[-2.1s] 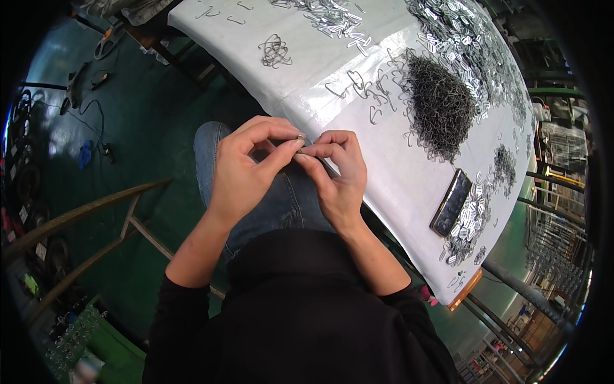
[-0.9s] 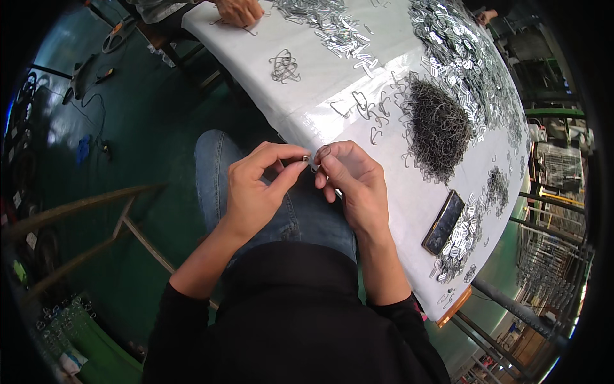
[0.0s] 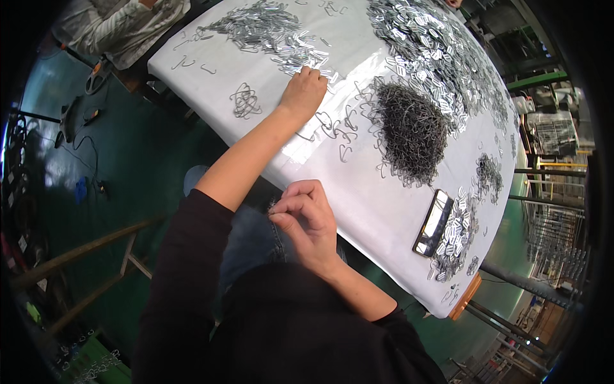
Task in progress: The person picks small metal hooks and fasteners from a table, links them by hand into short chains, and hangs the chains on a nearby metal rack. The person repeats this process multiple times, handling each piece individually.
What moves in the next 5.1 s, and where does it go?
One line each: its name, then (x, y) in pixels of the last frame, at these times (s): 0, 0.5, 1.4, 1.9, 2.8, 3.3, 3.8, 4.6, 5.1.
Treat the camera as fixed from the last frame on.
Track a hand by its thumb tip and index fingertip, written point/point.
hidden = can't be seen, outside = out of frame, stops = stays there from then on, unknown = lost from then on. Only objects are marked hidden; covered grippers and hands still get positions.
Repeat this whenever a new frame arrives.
long chain of metal hooks and plates: (272, 207) (273, 215) (262, 206) (262, 204) (262, 194) (262, 196) (261, 210) (259, 226) (271, 229)
small wire hook: hidden hidden hidden (353, 108) (269, 189) hidden hidden hidden hidden
small slotted metal plate: hidden hidden hidden hidden hidden hidden hidden (329, 89) (277, 150)
left hand: (318, 87)/(320, 81) (289, 127)/(289, 120) (254, 208)/(255, 197) (259, 206)/(259, 196) (258, 197)/(259, 182) (195, 226)/(192, 196) unknown
right hand: (271, 217)/(274, 211) (275, 220)/(279, 213) (331, 155)/(333, 147) (350, 110)/(353, 115) (274, 185)/(274, 182) (277, 196)/(279, 193) (274, 210)/(275, 205) (263, 227)/(264, 220) (275, 216)/(272, 213)

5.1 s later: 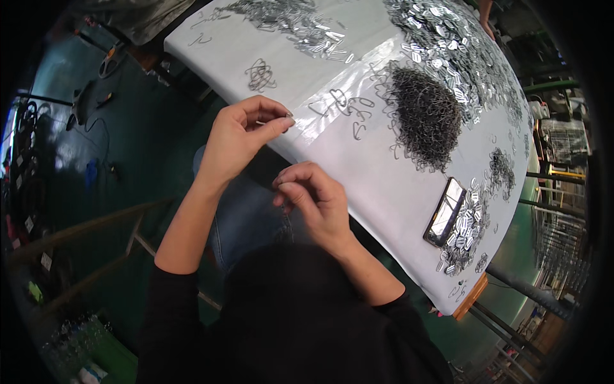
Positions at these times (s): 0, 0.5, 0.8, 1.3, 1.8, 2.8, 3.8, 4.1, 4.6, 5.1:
long chain of metal hooks and plates: (279, 197) (276, 177) (271, 168) (267, 175) (268, 177) (258, 155) (269, 177) (274, 173) (269, 166) (262, 169)
wide bent wire hook: hidden hidden hidden (368, 94) (312, 62) (284, 74) stops
small slotted metal plate: (290, 118) (277, 161) hidden hidden hidden hidden hidden hidden hidden hidden
small slotted metal plate: hidden hidden hidden hidden hidden hidden hidden (294, 66) (270, 153) (264, 157)
left hand: (289, 121)/(288, 114) (271, 165)/(272, 156) (266, 171)/(265, 161) (264, 178)/(262, 169) (262, 187)/(258, 178) (254, 160)/(251, 145) (313, 55)/(311, 50) (291, 72)/(292, 66) (263, 157)/(267, 148) (258, 161)/(260, 152)
right hand: (285, 184)/(281, 181) (278, 179)/(289, 169) (313, 150)/(319, 137) (370, 95)/(375, 94) (317, 63)/(321, 60) (268, 152)/(269, 150) (273, 179)/(275, 174) (278, 177)/(280, 170) (273, 176)/(275, 167) (266, 181)/(270, 172)

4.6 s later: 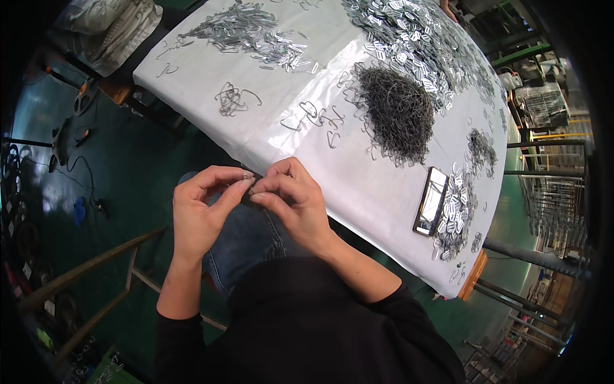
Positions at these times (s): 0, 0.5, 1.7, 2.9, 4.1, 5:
long chain of metal hooks and plates: (250, 190) (239, 192) (227, 194) (163, 137) (139, 338) outside
small wire hook: hidden hidden (348, 72) (50, 179) hidden hidden
left hand: (244, 183)/(246, 173) (240, 188)/(240, 178) (204, 193)/(199, 183) (67, 194)/(55, 193) unknown
right hand: (256, 199)/(257, 190) (250, 204)/(253, 195) (357, 76)/(354, 76) (54, 187)/(58, 180) (132, 270)/(129, 267) (189, 233)/(187, 230)

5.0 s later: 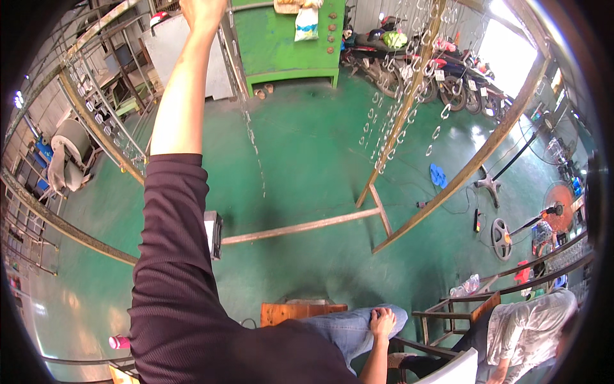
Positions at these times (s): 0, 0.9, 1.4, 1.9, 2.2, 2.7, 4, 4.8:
long chain of metal hooks and plates: (245, 110) (230, 83) (223, 80) (234, 102) (234, 102) (234, 102) hidden hidden
short chain of metal hooks and plates: hidden hidden hidden hidden hidden (241, 153) (351, 220) outside
right hand: (373, 312)/(375, 311) (372, 313)/(374, 313) (372, 314)/(375, 313) (374, 316)/(377, 315) (376, 316)/(377, 316) (376, 316)/(378, 316) (370, 305)/(375, 301) outside

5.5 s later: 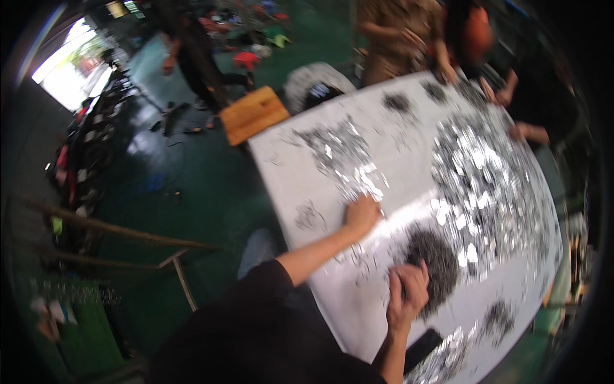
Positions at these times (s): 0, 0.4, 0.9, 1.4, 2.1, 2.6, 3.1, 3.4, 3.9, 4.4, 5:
short chain of metal hooks and plates: (391, 272) (388, 270) (350, 264) (353, 252) (320, 241) (284, 247) (285, 261) (280, 270) (283, 277) (285, 277) (284, 286)
small slotted metal plate: hidden hidden (379, 228) (366, 233) hidden hidden hidden hidden hidden hidden hidden
small bunch of loose wire hooks: (359, 257) (359, 257) (359, 257) (359, 257) (359, 257) (349, 255) (342, 255) stops
left hand: (379, 216)/(374, 212) (388, 220)/(386, 214) (375, 233)/(379, 225) (362, 236)/(366, 230) (320, 229)/(325, 220) (280, 244)/(283, 236) (273, 255)/(274, 246) (276, 261)/(278, 253) (277, 269)/(279, 261) (275, 272)/(277, 264) (274, 282)/(275, 277)
right hand: (392, 275)/(393, 274) (393, 276)/(391, 276) (351, 269)/(354, 269) unknown

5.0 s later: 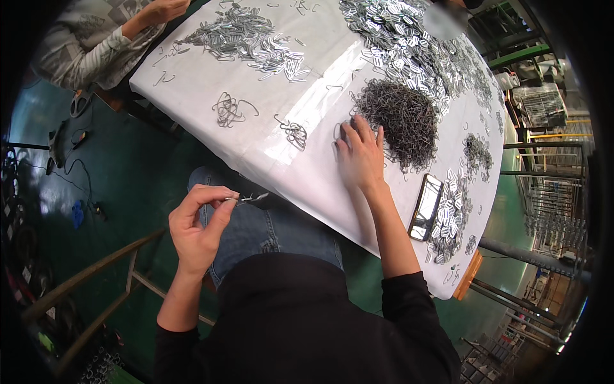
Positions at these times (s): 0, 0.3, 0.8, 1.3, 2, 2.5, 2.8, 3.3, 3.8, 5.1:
short chain of metal hooks and plates: (248, 199) (249, 209) (257, 209) (263, 204) (257, 203) (269, 227) (273, 231) (263, 228) (259, 219) (250, 208)
small wire hook: hidden hidden (325, 125) (273, 197) (264, 196) hidden hidden hidden hidden hidden
small slotted metal plate: hidden hidden hidden hidden hidden hidden hidden (297, 49) (274, 114) hidden
left hand: (232, 203)/(229, 193) (243, 213)/(241, 206) (255, 213)/(255, 206) (257, 210)/(255, 199) (252, 209)/(246, 192) (295, 78)/(290, 59) (321, 94)/(322, 73) (294, 52)/(294, 44) (271, 118)/(270, 110) (243, 210)/(242, 204)
right hand: (345, 136)/(349, 121) (339, 88)/(341, 85) (326, 125)/(327, 119) (275, 202)/(275, 198) (263, 202)/(264, 197) (273, 225)/(274, 220) (272, 227)/(274, 221) (265, 230)/(266, 224) (263, 223)/(264, 217) (323, 156)/(329, 154)

